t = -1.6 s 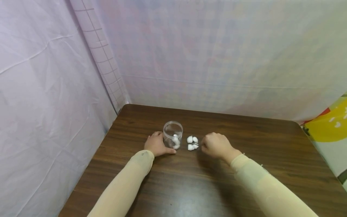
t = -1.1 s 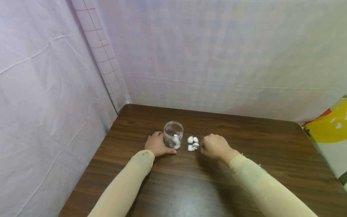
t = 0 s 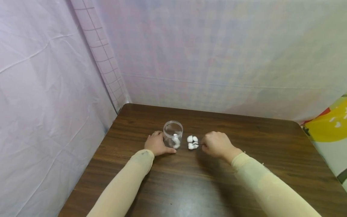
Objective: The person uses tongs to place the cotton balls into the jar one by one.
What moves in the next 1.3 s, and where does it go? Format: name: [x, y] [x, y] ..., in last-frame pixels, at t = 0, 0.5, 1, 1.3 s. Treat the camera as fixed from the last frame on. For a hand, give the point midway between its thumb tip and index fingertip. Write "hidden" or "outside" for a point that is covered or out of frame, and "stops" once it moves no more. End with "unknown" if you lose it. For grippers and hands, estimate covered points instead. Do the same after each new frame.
metal tongs: [198, 144] [204, 142] [207, 138] [206, 133]
white cotton ball: [191, 146] [197, 143] [199, 139] [197, 133]
right hand: [212, 146] [218, 142] [220, 140] [220, 135]

